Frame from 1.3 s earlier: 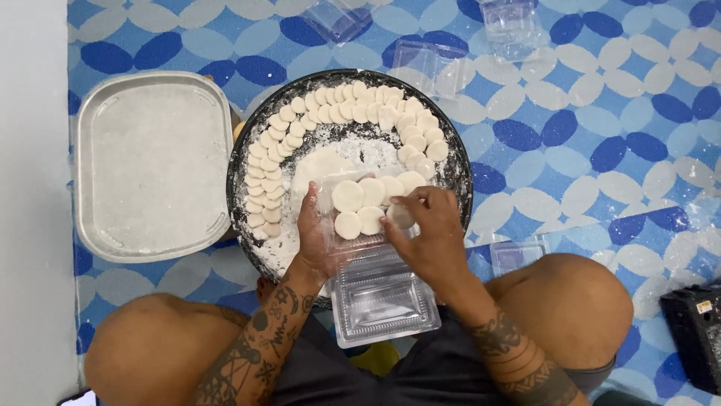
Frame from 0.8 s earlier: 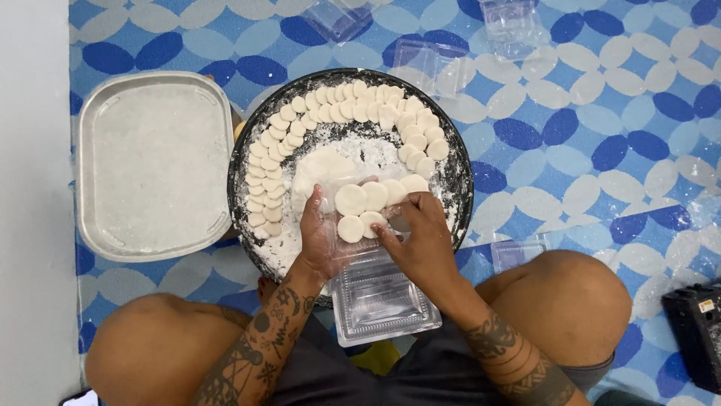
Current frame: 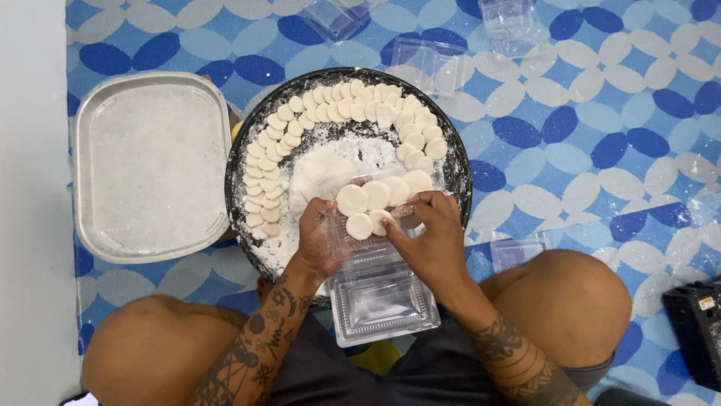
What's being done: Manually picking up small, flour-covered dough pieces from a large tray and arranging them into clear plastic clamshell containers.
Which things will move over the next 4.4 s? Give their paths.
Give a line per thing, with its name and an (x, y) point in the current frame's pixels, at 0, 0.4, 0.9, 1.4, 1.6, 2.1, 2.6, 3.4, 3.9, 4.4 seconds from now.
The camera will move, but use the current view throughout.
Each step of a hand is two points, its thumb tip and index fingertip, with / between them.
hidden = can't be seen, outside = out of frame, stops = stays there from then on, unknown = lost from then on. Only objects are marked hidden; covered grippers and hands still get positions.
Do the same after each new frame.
clear plastic sheet with round dough pieces: (381, 204) (372, 195) (369, 194) (373, 196) (373, 197) (373, 195) (362, 198) (338, 251) (284, 229) (189, 211)
left hand: (332, 198)/(365, 184) (319, 187)/(357, 169) (318, 190)/(357, 171) (322, 192)/(358, 173) (323, 192)/(358, 173) (319, 186)/(357, 167) (309, 180)/(335, 170) (317, 238)/(325, 228) (253, 213)/(269, 207) (164, 227)/(166, 213)
right hand: (390, 225)/(399, 218) (409, 214)/(412, 203) (413, 212)/(408, 199) (419, 207)/(419, 192) (418, 211)/(412, 194) (421, 204)/(440, 168) (418, 204)/(412, 182) (374, 218)/(365, 211) (361, 237)/(346, 214) (220, 168)/(229, 148)

